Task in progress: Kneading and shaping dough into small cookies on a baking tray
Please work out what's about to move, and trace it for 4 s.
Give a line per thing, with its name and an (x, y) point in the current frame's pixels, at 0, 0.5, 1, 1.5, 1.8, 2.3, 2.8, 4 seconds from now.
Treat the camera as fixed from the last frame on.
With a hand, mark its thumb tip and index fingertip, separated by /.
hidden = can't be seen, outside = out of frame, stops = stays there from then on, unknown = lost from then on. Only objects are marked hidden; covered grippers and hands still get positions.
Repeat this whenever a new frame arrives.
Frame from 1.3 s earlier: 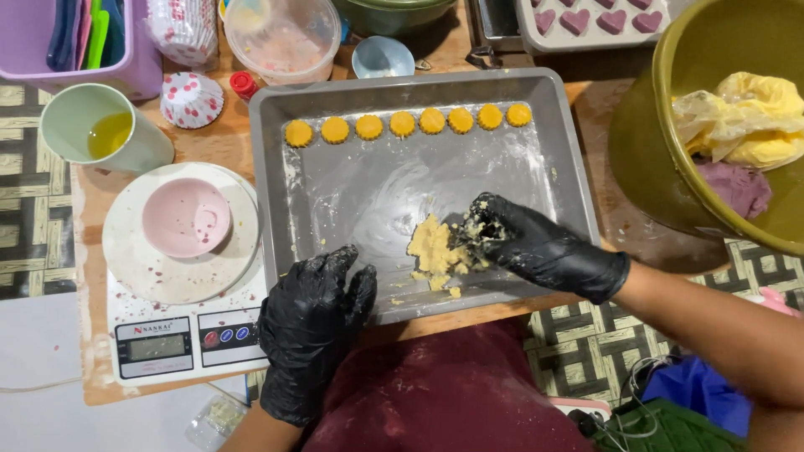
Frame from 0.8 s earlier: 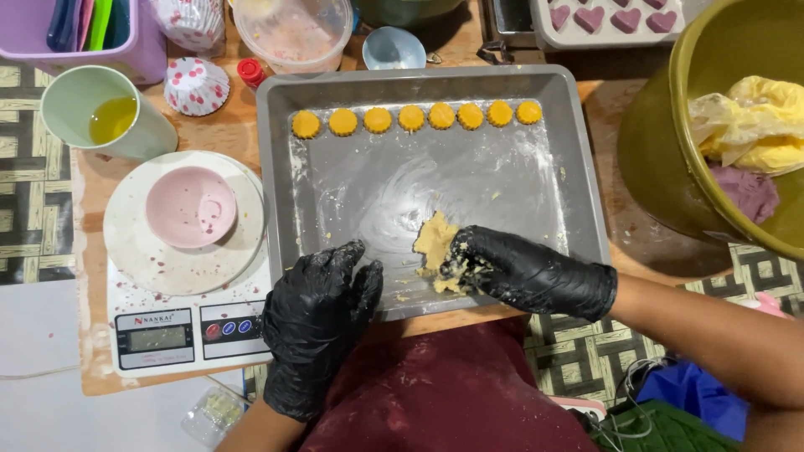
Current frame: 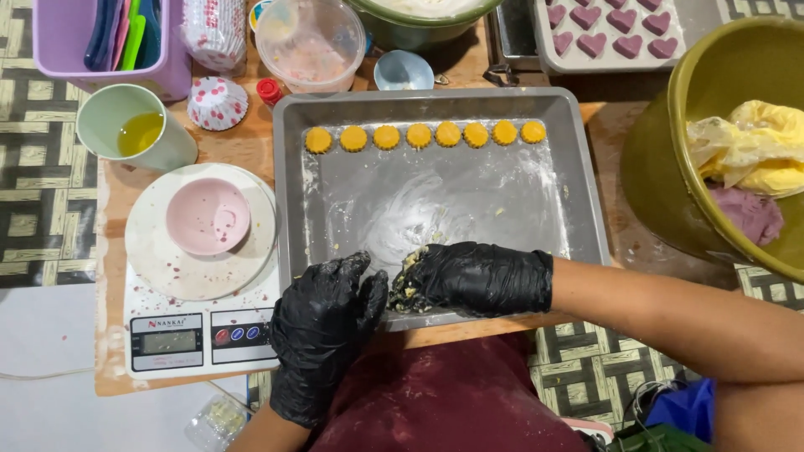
yellow dough lump: (412, 276) (469, 277) (418, 294) (530, 227) (484, 251) (396, 297) (415, 286) (457, 258)
left hand: (376, 274)/(363, 257) (373, 282)/(366, 254) (378, 289)/(364, 255) (361, 329)/(363, 307) (342, 330)/(363, 312) (342, 326)/(362, 310) (351, 321)/(362, 307) (362, 326)/(365, 312)
right hand: (443, 294)/(416, 292) (488, 298)/(463, 294) (433, 308)/(412, 287) (514, 247)/(498, 214) (493, 233)/(469, 226) (409, 294)/(376, 285) (430, 306)/(418, 303) (461, 292)/(440, 275)

